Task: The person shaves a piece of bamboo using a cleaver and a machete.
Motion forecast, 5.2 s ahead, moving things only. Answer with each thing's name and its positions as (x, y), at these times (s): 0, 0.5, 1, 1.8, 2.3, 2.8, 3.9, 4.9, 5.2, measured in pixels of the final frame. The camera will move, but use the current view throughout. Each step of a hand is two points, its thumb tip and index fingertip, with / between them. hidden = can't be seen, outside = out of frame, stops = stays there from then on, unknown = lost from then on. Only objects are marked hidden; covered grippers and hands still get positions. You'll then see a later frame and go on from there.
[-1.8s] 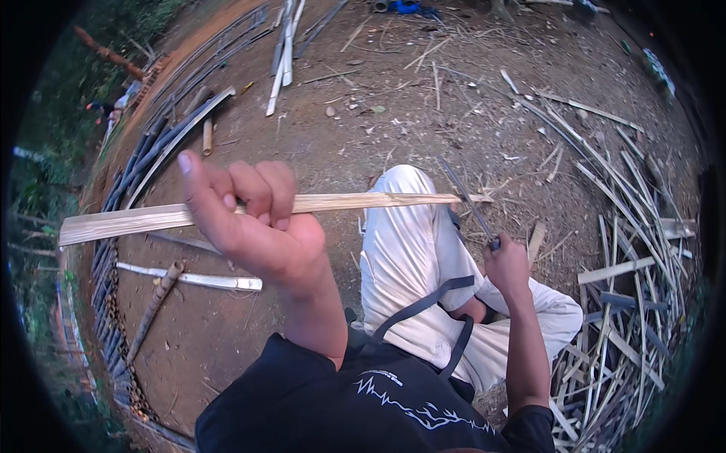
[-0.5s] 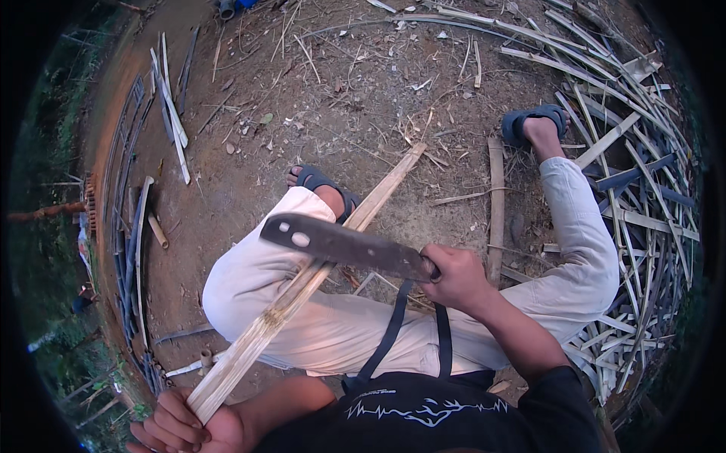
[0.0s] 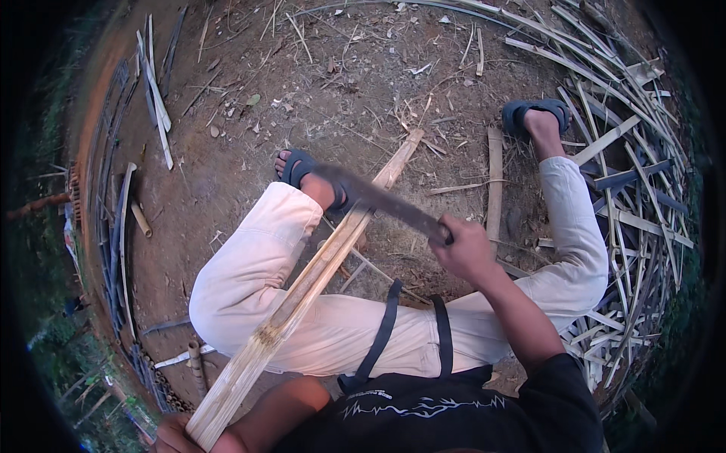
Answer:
bamboo strip with dark outer skin: (309, 285) (308, 284) (315, 267) (318, 280) (323, 305) (336, 287) (334, 264) (322, 272) (327, 259)
cleaver with holes in the blade: (391, 206) (416, 174) (412, 176) (296, 334) (364, 245) (446, 171) (428, 162) (412, 164) (416, 158)
right hand: (437, 242)/(443, 232) (448, 208)/(458, 202) (447, 206)/(452, 199) (389, 333)/(391, 315) (429, 269)/(439, 261) (459, 205)/(467, 204) (450, 198)/(458, 195) (443, 198)/(448, 193) (447, 188)/(449, 185)

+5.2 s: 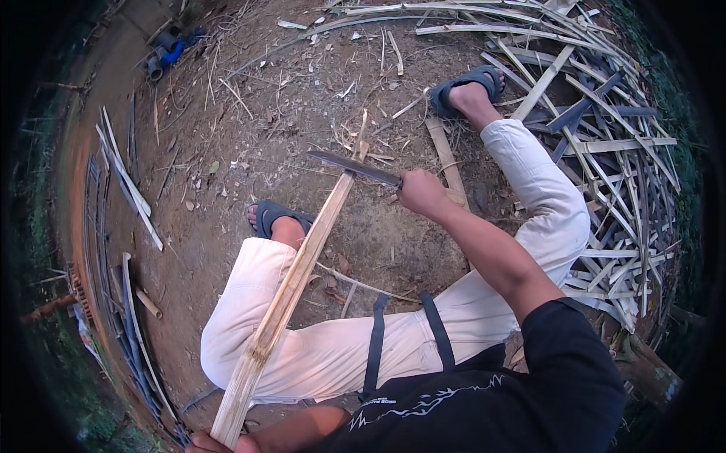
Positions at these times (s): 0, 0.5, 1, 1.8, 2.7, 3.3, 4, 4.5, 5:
bamboo strip with dark outer skin: (295, 283) (296, 279) (286, 284) (289, 284) (280, 300) (264, 305) (228, 288) (228, 289) (255, 301)
cleaver with holes in the blade: (369, 172) (379, 158) (367, 182) (376, 166) (386, 167) (387, 155) (384, 165) (379, 159) (265, 347)
left hand: outside outside outside outside outside outside outside/(133, 438) outside/(143, 432) outside
right hand: (406, 189)/(409, 186) (408, 185)/(410, 182) (395, 214)/(400, 209) (407, 193)/(413, 188) (420, 187)/(421, 183) (414, 178)/(418, 174) (408, 192)/(413, 187) (403, 185)/(410, 182) (349, 338)/(348, 319)

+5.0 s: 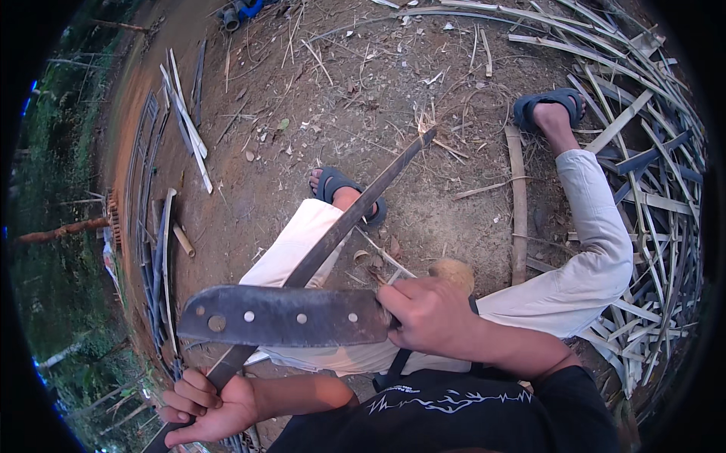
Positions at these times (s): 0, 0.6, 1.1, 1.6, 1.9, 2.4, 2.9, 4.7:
bamboo strip with dark outer skin: (306, 270) (337, 274) (334, 282) (334, 274) (335, 269) (327, 253) (302, 262) (296, 304)
cleaver with holes in the blade: (306, 317) (322, 351) (396, 230) (436, 171) (446, 167) (449, 148) (421, 167) (355, 275)
left hand: (170, 445)/(185, 418) outside outside outside/(227, 448) outside/(218, 443) outside/(203, 429) (173, 430)/(180, 401) (196, 444)/(207, 424)
right hand: (391, 325)/(396, 306) (419, 347)/(419, 324) (453, 266)/(460, 255) (470, 204)/(476, 198) (470, 195)/(473, 189) (476, 177)/(479, 172) (453, 202)/(457, 195) (425, 271)/(436, 262)

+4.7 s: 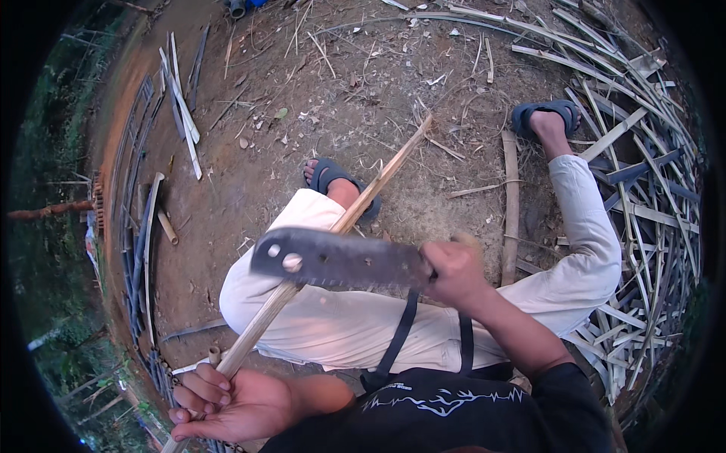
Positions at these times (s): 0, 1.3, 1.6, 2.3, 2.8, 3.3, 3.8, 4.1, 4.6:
bamboo strip with dark outer skin: (297, 283) (340, 212) (335, 249) (365, 235) (337, 263) (324, 259) (261, 221) (99, 189) (201, 129)
cleaver with holes in the blade: (354, 262) (333, 249) (429, 188) (359, 279) (431, 175) (406, 175) (445, 176) (459, 187) (457, 202)
left hand: (177, 437)/(191, 414) (155, 410)/(177, 394) (193, 444)/(210, 423) outside/(244, 450) outside/(230, 431) (200, 445)/(214, 419) (90, 384)/(102, 343) unknown
right hand: (426, 262)/(437, 254) (406, 270)/(413, 255) (451, 244)/(459, 233) (438, 271)/(445, 259) (457, 220)/(465, 214) (453, 203)/(457, 195) (467, 210)/(475, 205) (470, 210)/(481, 194) (425, 256)/(429, 255)

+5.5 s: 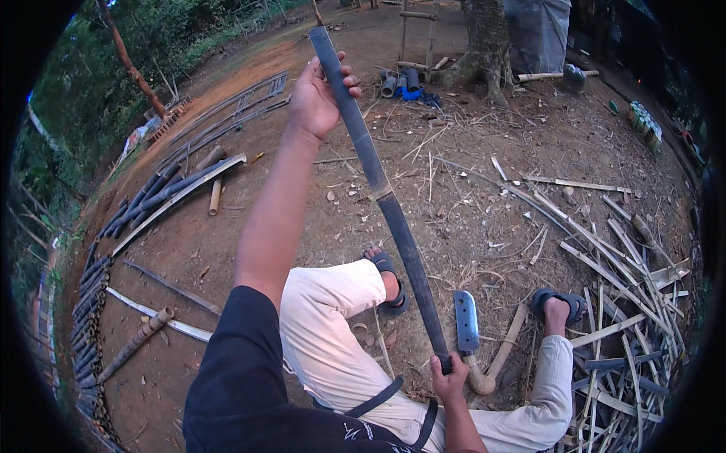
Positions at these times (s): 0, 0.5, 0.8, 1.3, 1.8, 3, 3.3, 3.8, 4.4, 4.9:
bamboo strip with dark outer skin: (386, 199) (428, 173) (414, 180) (438, 308) (414, 336) (409, 338) (408, 337) (408, 337) (301, 196) (394, 215)
cleaver with holes in the blade: (467, 331) (467, 331) (467, 331) (460, 326) (461, 320) (462, 299) (472, 295) (479, 294) (475, 328) (473, 331)
left hand: (322, 58)/(342, 57) (391, 121)/(405, 141) (450, 105)/(447, 125) (423, 325)/(407, 332) (408, 342)/(396, 356) (401, 347)/(396, 362) (400, 349)/(391, 363) (398, 354)/(384, 367) (333, 180)/(315, 187) (384, 229)/(380, 222)
right hand: (433, 358)/(441, 364) (439, 324)/(444, 328) (438, 297)/(439, 290) (456, 357)/(475, 341) (459, 357)/(470, 336) (474, 333)/(475, 311) (482, 327)/(484, 305) (482, 322)/(486, 304) (460, 360)/(478, 343) (526, 393)/(535, 386)

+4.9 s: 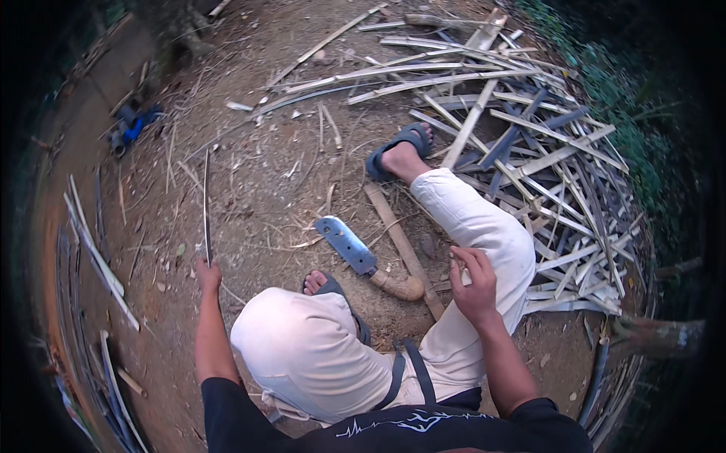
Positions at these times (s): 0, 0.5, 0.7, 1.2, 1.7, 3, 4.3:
bamboo strip with dark outer skin: (209, 243) (215, 230) (209, 232) stops
pale flat bamboo strip: (468, 125) (468, 125) (480, 132) (534, 159) (607, 185) (158, 196) (165, 311)
left hand: (218, 259)/(209, 257) (220, 224)/(205, 215) (221, 231)/(211, 222) (211, 281)/(205, 263) (321, 323)/(306, 279) unknown
right hand: (463, 263)/(464, 250) (496, 212)/(489, 219) (463, 159)/(458, 169) (524, 204)/(521, 212) (538, 337)/(533, 343) (373, 246)/(382, 236) (366, 311)/(376, 300)

